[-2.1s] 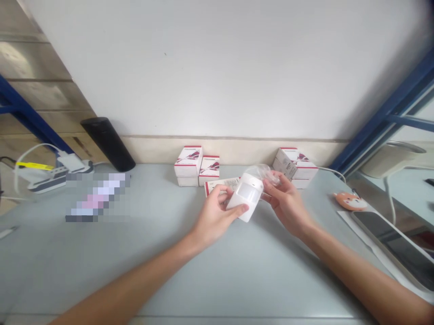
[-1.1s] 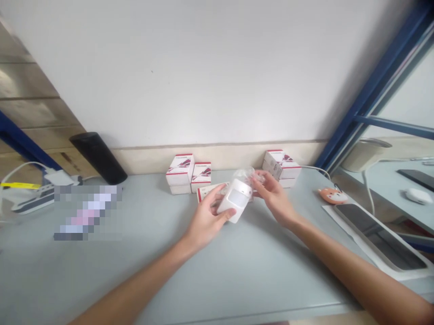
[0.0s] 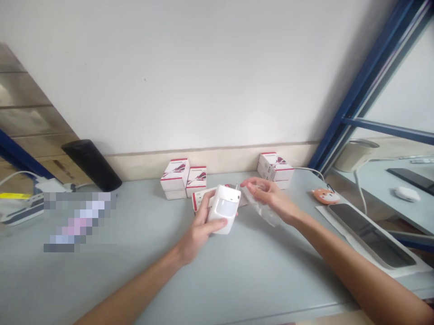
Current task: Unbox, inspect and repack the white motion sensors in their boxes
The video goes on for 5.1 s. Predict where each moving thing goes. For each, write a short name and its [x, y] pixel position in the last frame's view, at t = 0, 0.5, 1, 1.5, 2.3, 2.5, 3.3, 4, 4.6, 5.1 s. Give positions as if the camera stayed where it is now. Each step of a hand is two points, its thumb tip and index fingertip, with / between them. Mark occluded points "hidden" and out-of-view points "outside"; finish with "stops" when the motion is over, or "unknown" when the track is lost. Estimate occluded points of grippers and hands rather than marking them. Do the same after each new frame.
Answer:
white motion sensor: [224, 209] [227, 213] [233, 218] [230, 220] [224, 222] [225, 220] [226, 222] [219, 214] [219, 211] [224, 215]
clear plastic bag: [263, 208] [255, 214] [297, 174] [297, 177] [254, 199] [256, 203] [286, 178] [250, 199] [252, 183] [242, 184]
left hand: [228, 218]/[223, 192] [222, 204]/[229, 196] [230, 206]/[242, 215] [227, 203]/[241, 215] [221, 199]/[238, 216] [221, 200]/[238, 216] [227, 204]/[239, 222] [214, 199]/[230, 209] [214, 196]/[229, 200] [220, 202]/[232, 204]
right hand: [248, 183]/[241, 189] [238, 190]/[234, 197] [298, 149]/[296, 153] [303, 152]/[299, 154] [246, 188]/[245, 192] [249, 184]/[249, 194] [278, 164]/[288, 150] [250, 198]/[238, 177] [255, 180]/[256, 163] [247, 185]/[243, 176]

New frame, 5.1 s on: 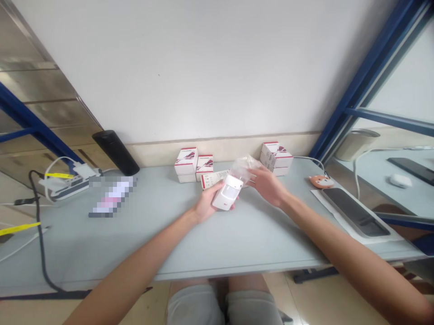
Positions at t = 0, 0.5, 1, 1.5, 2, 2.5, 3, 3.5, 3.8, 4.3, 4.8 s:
white motion sensor: [228, 193] [228, 193] [228, 191] [234, 187] [237, 188] [238, 186] [237, 189] [241, 196] [238, 193] [223, 176] [222, 177]
clear plastic bag: [244, 168] [248, 170] [243, 171] [241, 176] [245, 173] [241, 181] [238, 184] [243, 193] [239, 189] [221, 174] [223, 176]
left hand: [225, 182]/[235, 185] [225, 184]/[234, 183] [228, 183]/[233, 180] [233, 188]/[235, 177] [238, 196]/[233, 176] [239, 200]/[234, 176] [241, 203]/[227, 181] [246, 210]/[243, 188] [246, 205]/[242, 187] [227, 179]/[230, 175] [222, 176]/[227, 170]
right hand: [248, 169]/[245, 161] [237, 184]/[231, 182] [234, 187]/[233, 192] [235, 191]/[233, 186] [245, 177]/[238, 175] [241, 199]/[236, 189] [241, 201]/[237, 196] [241, 215]/[232, 199] [240, 210]/[229, 198] [235, 186]/[232, 183] [241, 176]/[239, 170]

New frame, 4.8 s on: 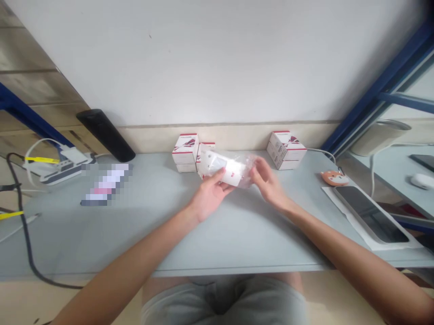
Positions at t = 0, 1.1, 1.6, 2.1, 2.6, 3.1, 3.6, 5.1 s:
white motion sensor: [225, 169] [237, 172] [238, 177] [236, 172] [227, 164] [228, 169] [233, 165] [257, 155]
clear plastic bag: [227, 168] [237, 171] [238, 175] [237, 171] [227, 163] [230, 168] [233, 164] [257, 154]
red and white sensor box: [214, 170] [214, 170] [214, 170] [214, 170] [214, 170] [214, 170] [214, 170] [225, 172]
left hand: [225, 168]/[231, 161] [235, 185]/[220, 167] [235, 175]/[229, 172] [222, 163]/[236, 164] [218, 160]/[224, 170] [215, 160]/[230, 172] [221, 164]/[237, 177] [226, 180]/[227, 164]
right hand: [248, 170]/[244, 161] [250, 162]/[251, 172] [255, 164]/[252, 170] [253, 162]/[251, 173] [246, 169]/[246, 174] [251, 171]/[247, 167] [246, 175]/[249, 163] [248, 166]/[264, 143]

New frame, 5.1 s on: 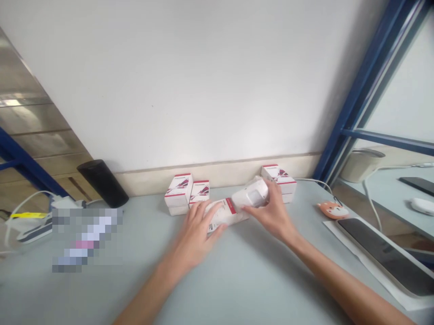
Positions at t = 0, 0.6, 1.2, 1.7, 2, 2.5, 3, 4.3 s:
white motion sensor: [251, 194] [250, 208] hidden hidden hidden hidden hidden hidden
clear plastic bag: [251, 193] [250, 207] hidden hidden hidden hidden hidden hidden
red and white sensor box: [221, 214] [222, 223] [220, 214] [226, 228] [223, 233] [228, 232] [230, 233] [199, 185]
left hand: [221, 225]/[222, 206] [214, 234]/[225, 222] [220, 228]/[224, 207] [236, 246]/[218, 205] [230, 236]/[220, 218] [222, 232]/[215, 214] [227, 239]/[226, 217] [175, 198]/[171, 191]
right hand: [243, 207]/[256, 182] [248, 219]/[248, 196] [241, 207]/[237, 207] [231, 235]/[234, 205] [231, 227]/[236, 207] [237, 222]/[242, 199] [242, 225]/[238, 224] [244, 183]/[240, 171]

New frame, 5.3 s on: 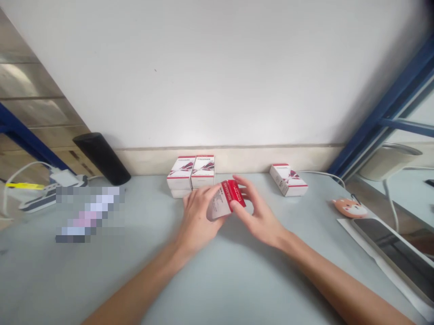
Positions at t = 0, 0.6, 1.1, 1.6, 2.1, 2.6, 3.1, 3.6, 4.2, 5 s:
red and white sensor box: [222, 200] [224, 209] [218, 198] [217, 208] [214, 202] [213, 205] [214, 205] [211, 200] [213, 206] [215, 204]
small white mounting bracket: hidden hidden [218, 192] [242, 186] [256, 183] [256, 187] [258, 195] stops
left hand: [225, 209]/[221, 185] [219, 217]/[231, 212] [222, 210]/[214, 178] [215, 207]/[232, 187] [209, 205]/[224, 181] [210, 207]/[228, 185] [209, 208]/[228, 185] [205, 205]/[220, 179] [206, 209]/[228, 186] [220, 212]/[225, 189]
right hand: [233, 203]/[233, 177] [252, 200]/[241, 178] [249, 203]/[227, 189] [232, 204]/[228, 196] [254, 187]/[254, 185] [231, 212]/[226, 208] [224, 218]/[224, 213] [253, 181]/[254, 182] [246, 193]/[237, 191] [240, 204]/[232, 205]

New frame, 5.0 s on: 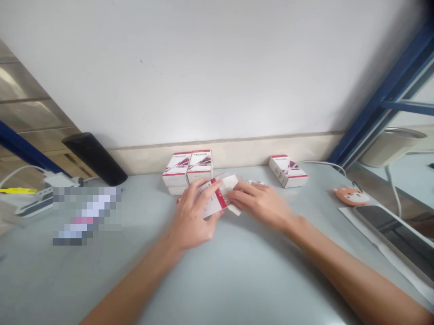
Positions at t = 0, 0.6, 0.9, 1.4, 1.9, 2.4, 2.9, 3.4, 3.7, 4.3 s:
red and white sensor box: [211, 200] [212, 200] [198, 204] stops
white motion sensor: hidden hidden [242, 190] [241, 198] [248, 213] [246, 220] [245, 222] [239, 221] [224, 207] [245, 223]
clear plastic bag: hidden hidden [242, 187] [243, 190] [254, 188] [274, 171] [272, 175] [262, 177] [248, 175] [246, 171]
left hand: [218, 207]/[221, 183] [218, 210]/[227, 192] [238, 207]/[228, 189] [239, 211]/[241, 194] [252, 233]/[256, 215] [253, 235]/[245, 200] [232, 221]/[244, 193] [228, 212]/[245, 197] [216, 197]/[231, 194] [245, 224]/[245, 212]

